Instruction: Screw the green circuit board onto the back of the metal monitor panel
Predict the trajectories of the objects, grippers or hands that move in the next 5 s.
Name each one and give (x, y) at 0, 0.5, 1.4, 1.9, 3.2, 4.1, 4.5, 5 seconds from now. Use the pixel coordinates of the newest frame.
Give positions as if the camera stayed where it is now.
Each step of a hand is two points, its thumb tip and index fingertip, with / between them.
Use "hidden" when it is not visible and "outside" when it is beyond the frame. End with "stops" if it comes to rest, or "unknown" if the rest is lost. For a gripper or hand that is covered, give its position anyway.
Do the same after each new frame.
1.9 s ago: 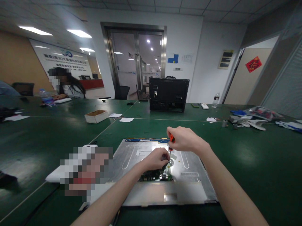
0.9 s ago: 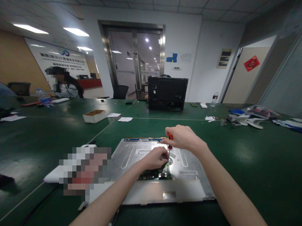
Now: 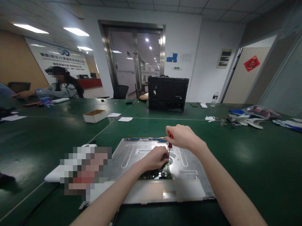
orange and black screwdriver: (170, 145) (170, 145) (170, 145) (170, 144) (170, 144) (169, 144) (172, 139) (180, 142)
left hand: (167, 160)/(167, 161) (166, 160)/(167, 161) (166, 160)/(167, 162) (167, 160)/(167, 160) (167, 160)/(167, 161) (167, 161)/(167, 161) (160, 152)/(162, 151) (152, 153)/(152, 153)
right hand: (167, 138)/(170, 137) (168, 140)/(169, 136) (166, 139)/(170, 137) (167, 138)/(169, 136) (166, 139)/(168, 135) (166, 139)/(169, 136) (171, 133)/(173, 130) (183, 140)/(187, 141)

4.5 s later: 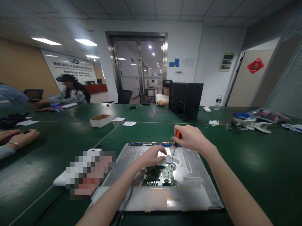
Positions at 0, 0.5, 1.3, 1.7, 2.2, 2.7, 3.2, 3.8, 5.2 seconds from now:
orange and black screwdriver: (176, 144) (183, 147) (185, 149) (185, 150) (187, 149) (182, 155) (180, 160) (180, 162) (176, 166)
left hand: (164, 158)/(165, 156) (155, 158)/(156, 158) (163, 174)/(168, 175) (172, 182)/(175, 186) (168, 194)/(174, 193) (178, 216)/(179, 192) (178, 216)/(180, 193) (178, 216)/(180, 193) (176, 215)/(179, 191)
right hand: (174, 138)/(176, 135) (186, 145)/(191, 146) (187, 147)/(192, 149) (185, 149)/(190, 150) (188, 147)/(193, 148) (179, 139)/(185, 148) (178, 145)/(182, 153) (177, 147)/(182, 154) (169, 160)/(168, 154)

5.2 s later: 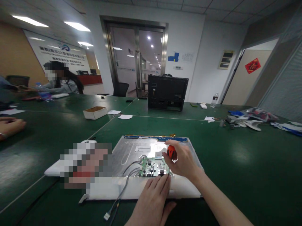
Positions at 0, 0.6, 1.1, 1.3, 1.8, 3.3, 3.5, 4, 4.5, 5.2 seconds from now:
right hand: (164, 152)/(164, 146) (171, 153)/(169, 145) (173, 152)/(168, 142) (169, 152)/(168, 145) (171, 152)/(168, 144) stops

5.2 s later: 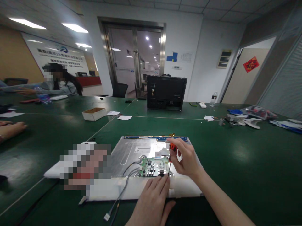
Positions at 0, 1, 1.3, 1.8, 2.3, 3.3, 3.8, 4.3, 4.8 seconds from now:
right hand: (172, 152)/(166, 143) (171, 153)/(167, 143) (170, 151)/(167, 144) (173, 152)/(167, 142) (172, 153)/(166, 142) (165, 153)/(166, 145) (165, 153)/(166, 146) (168, 152)/(167, 145) (172, 151)/(168, 143)

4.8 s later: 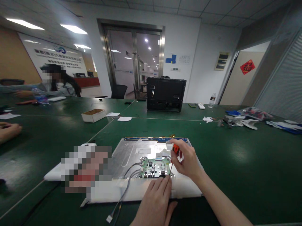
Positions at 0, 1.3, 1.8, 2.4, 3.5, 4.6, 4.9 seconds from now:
right hand: (173, 152)/(169, 144) (171, 153)/(168, 146) (167, 155)/(170, 147) (173, 151)/(168, 144) (170, 153)/(173, 146) (171, 152)/(172, 145) (175, 153)/(173, 146)

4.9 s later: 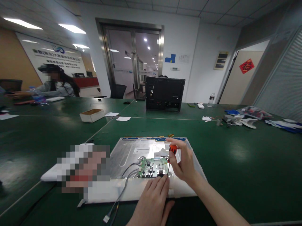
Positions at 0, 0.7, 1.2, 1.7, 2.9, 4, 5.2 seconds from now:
left hand: (168, 201)/(173, 183) (168, 201)/(173, 183) (168, 201)/(172, 183) (168, 201)/(172, 183) (164, 175)/(166, 169) (166, 177)/(169, 175) (167, 176)/(169, 174)

